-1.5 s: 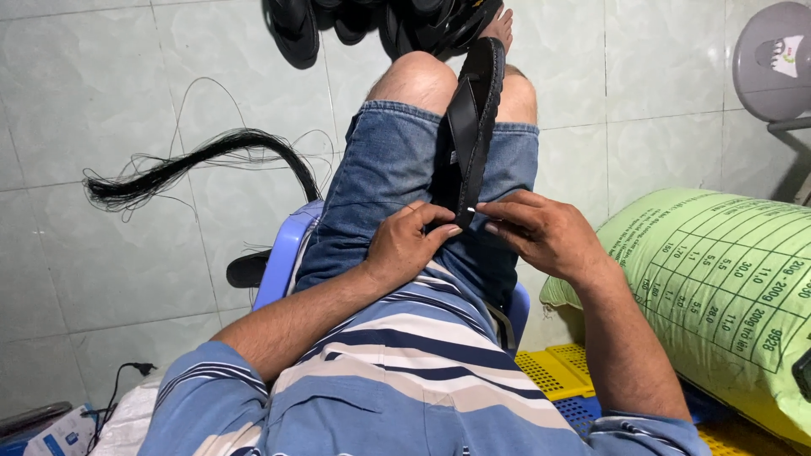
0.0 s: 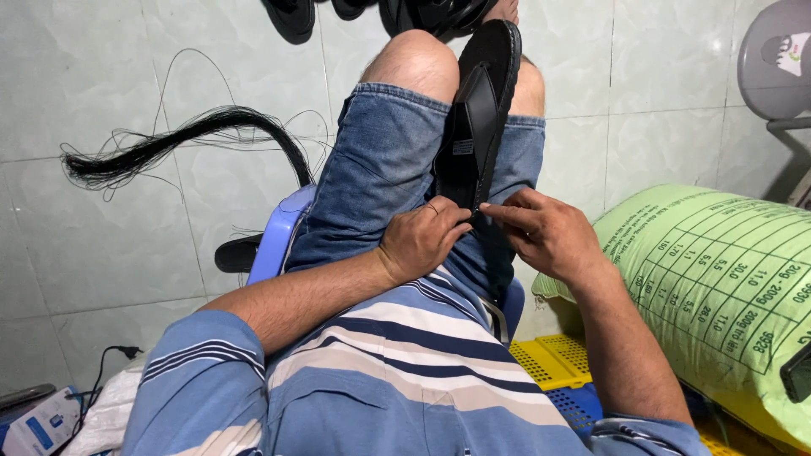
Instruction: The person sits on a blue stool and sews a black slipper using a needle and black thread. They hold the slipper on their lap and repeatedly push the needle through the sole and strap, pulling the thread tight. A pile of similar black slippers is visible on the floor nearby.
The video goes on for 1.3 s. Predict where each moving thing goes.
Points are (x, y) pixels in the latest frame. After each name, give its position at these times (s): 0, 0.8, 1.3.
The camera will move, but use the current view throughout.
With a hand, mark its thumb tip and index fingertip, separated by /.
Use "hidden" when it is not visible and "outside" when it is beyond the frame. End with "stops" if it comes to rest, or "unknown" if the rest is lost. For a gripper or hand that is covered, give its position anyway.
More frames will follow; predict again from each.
right hand: (505, 227)/(484, 210) (501, 226)/(478, 209) (490, 216)/(476, 210)

